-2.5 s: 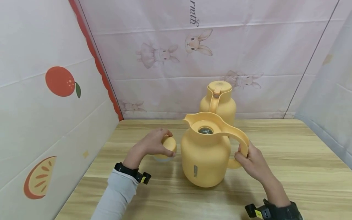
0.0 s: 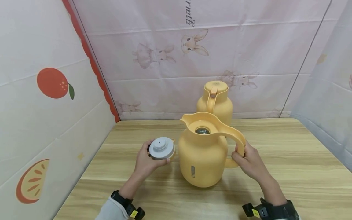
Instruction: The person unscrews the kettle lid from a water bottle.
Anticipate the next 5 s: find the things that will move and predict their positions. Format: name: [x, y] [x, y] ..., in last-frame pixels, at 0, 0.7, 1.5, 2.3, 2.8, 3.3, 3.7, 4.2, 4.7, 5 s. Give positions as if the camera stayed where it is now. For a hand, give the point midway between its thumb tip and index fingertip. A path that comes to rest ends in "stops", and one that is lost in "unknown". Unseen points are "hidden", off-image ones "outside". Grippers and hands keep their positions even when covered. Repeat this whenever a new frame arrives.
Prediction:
yellow kettle lid with gray stopper: [162, 150] [164, 157] [168, 165] [169, 167] [169, 168] [166, 167] [163, 160] [156, 157] [151, 154] [149, 151]
yellow thermos kettle: [203, 153] [203, 153] [202, 153] [203, 153] [203, 155] [198, 153] [194, 141] [189, 138] [182, 136] [176, 133]
left hand: [159, 149] [161, 157] [164, 167] [166, 168] [166, 170] [164, 169] [160, 162] [152, 159] [148, 157] [145, 153]
right hand: [232, 153] [232, 152] [231, 152] [231, 152] [231, 155] [223, 156] [217, 147] [207, 143] [197, 140] [190, 136]

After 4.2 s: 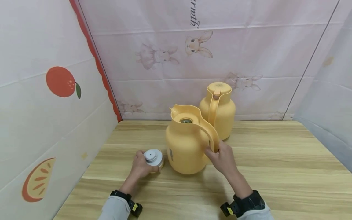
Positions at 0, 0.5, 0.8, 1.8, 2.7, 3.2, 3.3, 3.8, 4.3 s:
yellow kettle lid with gray stopper: [154, 159] [149, 156] [147, 153] [142, 147] stops
yellow thermos kettle: [188, 142] [181, 139] [176, 135] [165, 126] stops
left hand: [150, 161] [146, 159] [144, 155] [138, 149] [137, 147] [137, 146] [137, 146] [138, 147] [144, 150]
right hand: [206, 148] [196, 145] [189, 139] [175, 131] [174, 129] [176, 133] [176, 133] [184, 138] [197, 140]

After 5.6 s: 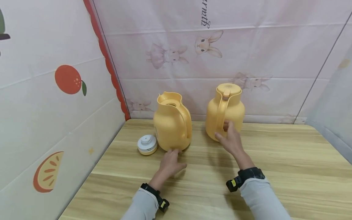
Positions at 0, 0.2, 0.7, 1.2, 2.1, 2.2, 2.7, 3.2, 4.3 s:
yellow thermos kettle: [225, 114] [225, 114] [223, 114] [223, 116] [222, 125] [222, 126] [223, 132] [222, 138] [220, 154]
yellow kettle lid with orange lever: [228, 90] [228, 90] [226, 89] [226, 91] [227, 97] [227, 98] [227, 103] [226, 109] [224, 122]
left hand: [181, 159] [186, 158] [191, 160] [192, 161] [193, 164] [193, 164] [193, 165] [192, 165] [186, 168]
right hand: [217, 127] [216, 124] [218, 120] [222, 122] [233, 130] [234, 131] [237, 135] [242, 144] [250, 156]

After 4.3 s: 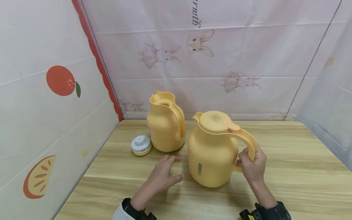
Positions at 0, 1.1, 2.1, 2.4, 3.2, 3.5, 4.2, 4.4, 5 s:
left hand: [180, 167] [177, 166] [188, 145] [193, 139] [210, 127] [216, 126] [223, 127] stops

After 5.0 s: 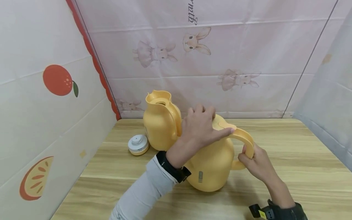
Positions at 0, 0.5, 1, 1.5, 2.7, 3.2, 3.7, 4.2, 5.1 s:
left hand: [219, 126] [220, 125] [221, 126] [218, 124] [206, 112] [196, 114] [190, 119] [191, 128] [217, 141]

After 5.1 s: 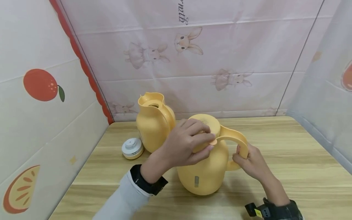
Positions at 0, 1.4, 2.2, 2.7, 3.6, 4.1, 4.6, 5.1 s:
left hand: [210, 142] [215, 118] [209, 111] [200, 111] [187, 114] [181, 126] [181, 130] [182, 135]

